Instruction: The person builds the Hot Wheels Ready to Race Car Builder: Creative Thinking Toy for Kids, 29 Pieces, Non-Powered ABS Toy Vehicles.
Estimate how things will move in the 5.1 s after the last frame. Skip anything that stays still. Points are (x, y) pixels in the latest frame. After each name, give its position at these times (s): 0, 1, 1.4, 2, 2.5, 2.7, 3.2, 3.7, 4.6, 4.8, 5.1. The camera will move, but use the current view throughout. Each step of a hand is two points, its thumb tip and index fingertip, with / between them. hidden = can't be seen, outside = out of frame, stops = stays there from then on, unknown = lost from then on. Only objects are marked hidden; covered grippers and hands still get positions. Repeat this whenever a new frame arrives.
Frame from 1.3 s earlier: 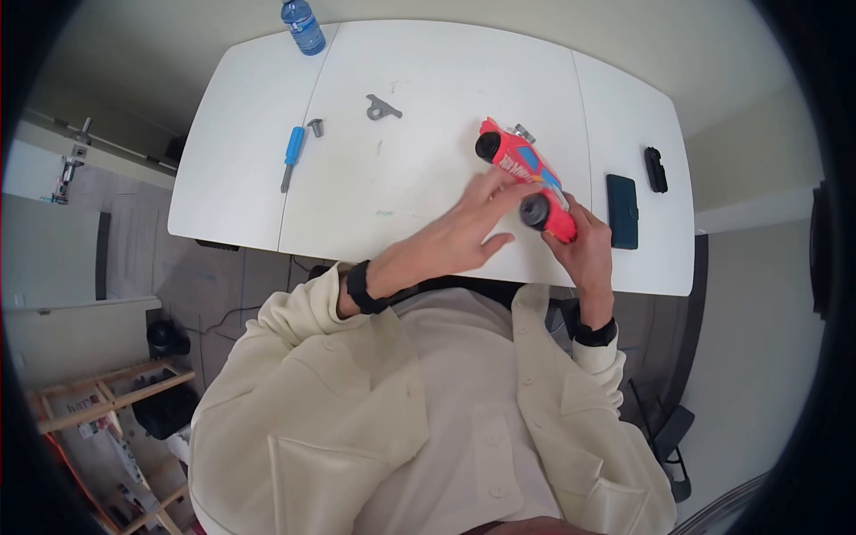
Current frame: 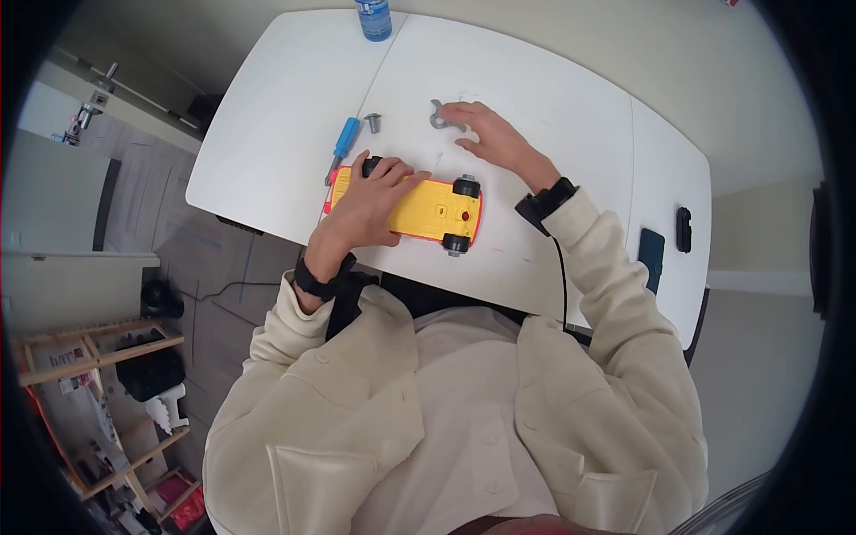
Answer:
red toy car with yellow underside: (405, 207) (423, 206) (434, 205) (443, 204) (443, 204) (443, 204) (443, 204) (434, 204) stops
flat gray bumper piece with ring: (441, 116) (497, 212) (489, 217) (497, 216) (500, 218) (500, 218) (506, 220) hidden hidden hidden hidden
gray plastic screw: (373, 123) (373, 123) (373, 123) (373, 123) (384, 121) (474, 175) (505, 223) (491, 225) stops
left hand: (389, 232)/(427, 174) (402, 229)/(443, 172) (408, 228)/(446, 172) (385, 139)/(388, 116) (381, 129)/(387, 115) (451, 182)/(463, 160) (476, 224)/(493, 196) (401, 226)/(426, 160) (406, 230)/(429, 164) stops
right hand: (459, 136)/(443, 113) (498, 222)/(494, 200) (490, 222)/(486, 209) (511, 214)/(509, 201) (536, 219)/(533, 205) (523, 218)/(522, 192) (504, 231)/(499, 206) (499, 227)/(491, 211) (500, 235)/(484, 219) (498, 233)/(488, 214) (500, 229)/(490, 211)

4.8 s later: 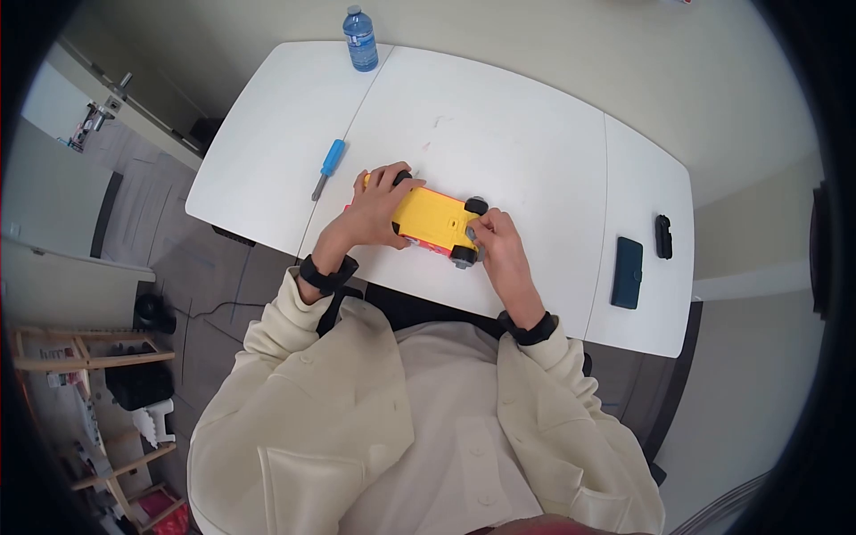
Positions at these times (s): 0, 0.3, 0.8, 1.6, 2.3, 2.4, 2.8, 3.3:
gray plastic screw: (471, 233) (472, 231) (477, 233) (485, 228) (491, 224) (489, 224) stops
left hand: (402, 241)/(423, 180) (404, 239)/(421, 179) (404, 238)/(425, 177) (411, 237)/(430, 176) (414, 234)/(437, 171) (415, 232)/(437, 170) (413, 237)/(435, 173) (417, 237)/(438, 167)

